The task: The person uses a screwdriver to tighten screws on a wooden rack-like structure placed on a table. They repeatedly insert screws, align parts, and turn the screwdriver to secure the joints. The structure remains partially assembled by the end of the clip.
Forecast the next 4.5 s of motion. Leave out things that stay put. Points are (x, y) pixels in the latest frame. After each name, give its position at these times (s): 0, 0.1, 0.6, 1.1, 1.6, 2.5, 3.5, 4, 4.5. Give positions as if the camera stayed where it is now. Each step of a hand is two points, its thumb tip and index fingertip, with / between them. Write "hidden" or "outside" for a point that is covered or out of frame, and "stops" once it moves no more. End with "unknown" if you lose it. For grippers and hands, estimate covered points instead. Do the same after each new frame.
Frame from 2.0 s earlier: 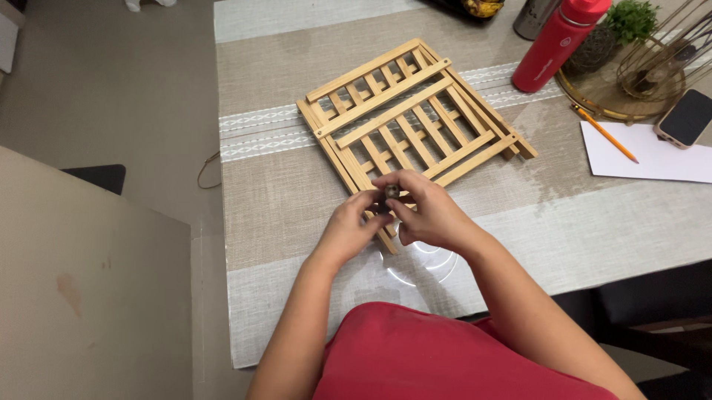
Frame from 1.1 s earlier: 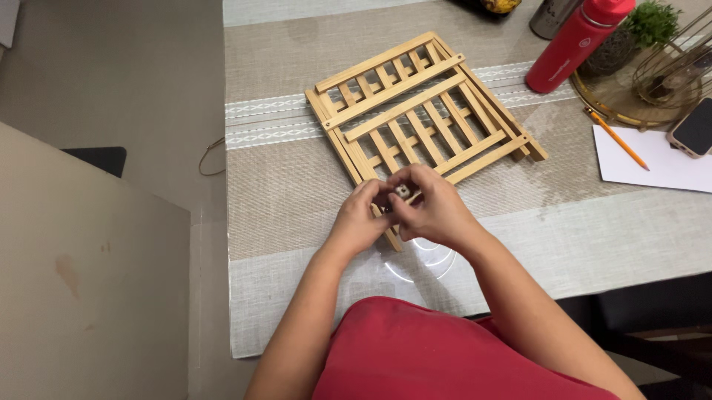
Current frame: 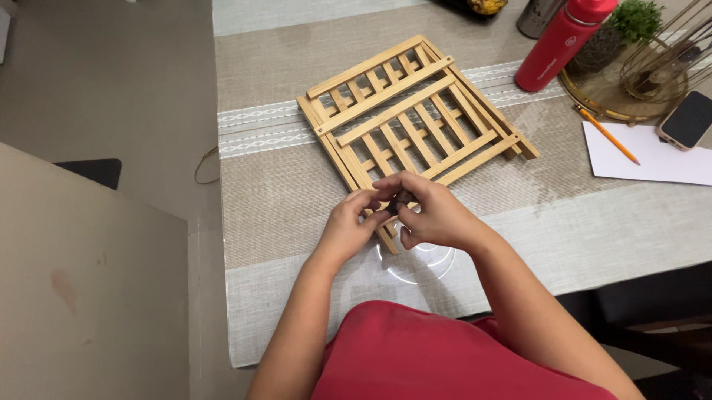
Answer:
black-handled screwdriver: (398, 201) (397, 200) (387, 201) (393, 202) (387, 200) (407, 189) (479, 204) stops
left hand: (386, 215)/(384, 196) (385, 214)/(383, 198) (385, 220)/(381, 196) (391, 222)/(391, 195) (386, 217)/(383, 196) (388, 206)/(380, 184) (378, 217)/(378, 215) (382, 218)/(384, 215) (383, 220)/(384, 217)
right hand: (407, 214)/(381, 191) (406, 214)/(376, 188) (379, 208)/(378, 192) (393, 211)/(382, 191) (387, 212)/(382, 189) (416, 184)/(416, 180) (488, 218)/(493, 217) (483, 223)/(490, 213) (483, 224)/(490, 212)

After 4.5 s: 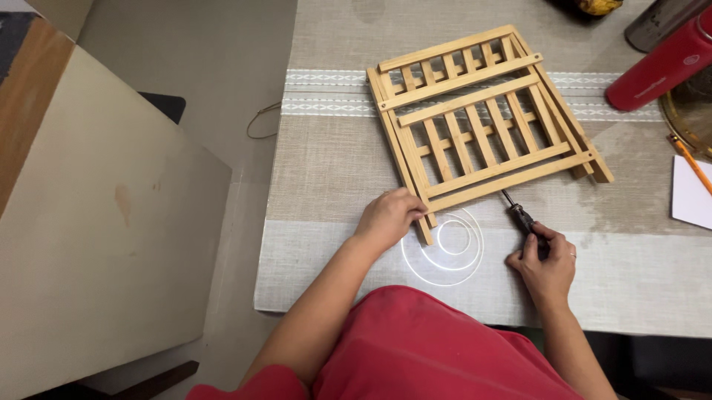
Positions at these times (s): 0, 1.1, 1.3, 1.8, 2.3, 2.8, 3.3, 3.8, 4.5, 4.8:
black-handled screwdriver: (524, 220) (525, 222) (523, 221) (521, 221) (516, 216) (527, 225) (547, 227) stops
left hand: (422, 214)/(423, 211) (428, 219)/(417, 210) (426, 222)/(427, 203) (436, 223)/(434, 201) (432, 217)/(427, 198) (430, 216)/(422, 211) (416, 222)/(399, 178) (455, 221)/(435, 162) (433, 238)/(414, 184) (432, 233)/(416, 182)
right hand: (525, 241)/(536, 231) (526, 242)/(536, 232) (525, 243)/(535, 233) (529, 236)/(541, 224) (525, 230)/(537, 216) (541, 242)/(554, 231) (414, 213)/(419, 203) (454, 215)/(450, 203) (428, 222)/(430, 214) (427, 218)/(429, 213)

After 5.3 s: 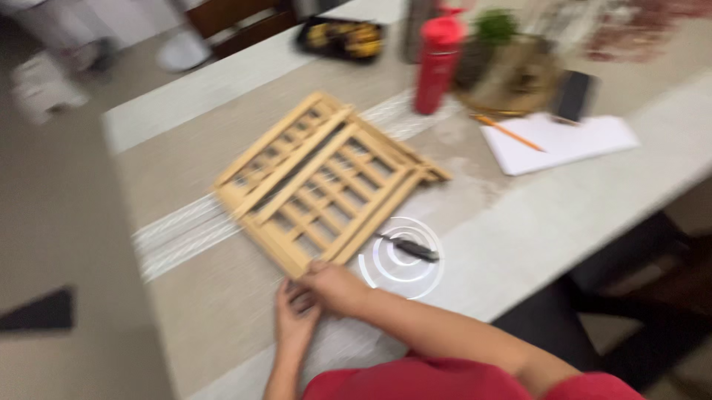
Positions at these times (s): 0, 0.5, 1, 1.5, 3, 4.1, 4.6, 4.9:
left hand: (319, 302)/(286, 278) (311, 299)/(282, 280) (309, 291)/(294, 282) (307, 294)/(293, 279) (304, 297)/(306, 289) stops
right hand: (307, 295)/(294, 283) (306, 297)/(300, 288) (312, 303)/(305, 298) (310, 292)/(305, 284) (324, 287)/(316, 281) (303, 306)/(298, 297) (300, 299)/(301, 289) (303, 296)/(303, 288)

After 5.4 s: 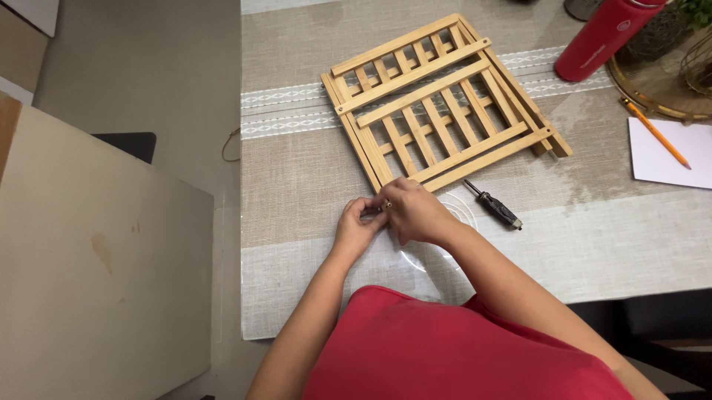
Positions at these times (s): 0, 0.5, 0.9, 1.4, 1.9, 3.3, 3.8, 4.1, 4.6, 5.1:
left hand: (386, 215)/(380, 205) (385, 217)/(381, 206) (386, 217)/(382, 207) (385, 216)/(381, 207) (386, 215)/(380, 204) (384, 218)/(379, 208) (385, 214)/(381, 197) (391, 214)/(391, 208) (393, 213)/(386, 203) (392, 211)/(399, 202)
right hand: (390, 223)/(379, 205) (386, 211)/(392, 205) (385, 212)/(384, 205) (389, 214)/(383, 206) (390, 212)/(384, 204) (384, 211)/(388, 203) (412, 210)/(402, 193) (430, 213)/(420, 201) (440, 208)/(428, 195) (444, 208)/(431, 196)

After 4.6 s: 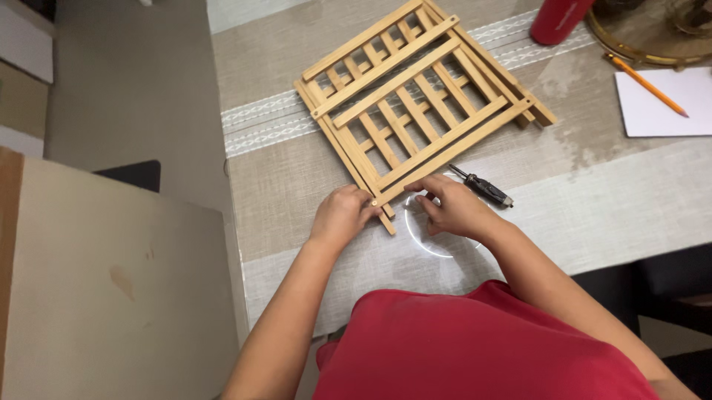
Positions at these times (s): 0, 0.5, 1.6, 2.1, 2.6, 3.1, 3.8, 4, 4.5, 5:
folded wooden slatted rack: (411, 100) (411, 100) (411, 100) (405, 110) (385, 113) stops
small metal screw: (374, 202) (377, 204) hidden hidden hidden hidden hidden (337, 204) hidden hidden
left hand: (376, 212)/(369, 202) (374, 210)/(380, 200) (374, 206)/(375, 199) (379, 210)/(376, 198) (336, 208)/(334, 199) (350, 215)/(347, 203) (346, 207)/(335, 208) (347, 213)/(340, 198) (341, 209)/(346, 202) (351, 211)/(344, 206)
right hand: (421, 202)/(408, 189) (425, 201)/(412, 190) (437, 194)/(427, 182) (534, 123)/(547, 98) (511, 140)/(519, 128) (515, 143)/(529, 115) (438, 177)/(432, 159) stops

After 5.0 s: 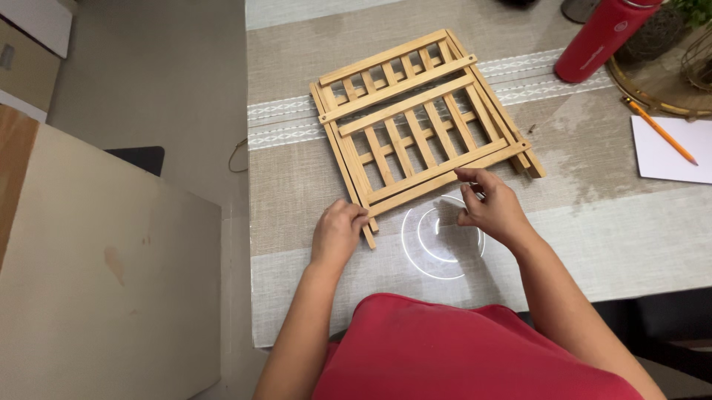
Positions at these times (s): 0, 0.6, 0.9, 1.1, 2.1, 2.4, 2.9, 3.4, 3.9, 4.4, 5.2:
small metal screw: hidden hidden (357, 211) (357, 211) (361, 207) (361, 205) hidden hidden hidden hidden (541, 122)
left hand: (371, 218)/(364, 213) (371, 221)/(363, 208) (371, 225)/(359, 201) (368, 222)/(351, 200) (358, 220)/(356, 213) (357, 220)/(355, 212) (359, 220)/(356, 212) (355, 222)/(354, 217) (395, 226)/(385, 200) (403, 228)/(402, 198) (385, 227)/(368, 187)
right hand: (460, 191)/(456, 174) (459, 193)/(454, 175) (455, 191)/(450, 174) (427, 202)/(422, 182) (360, 220)/(361, 210) (360, 220)/(361, 206) (363, 220)/(363, 214) (377, 210)/(378, 202) (514, 138)/(514, 134) (552, 132)/(549, 129) (469, 180)/(451, 159)

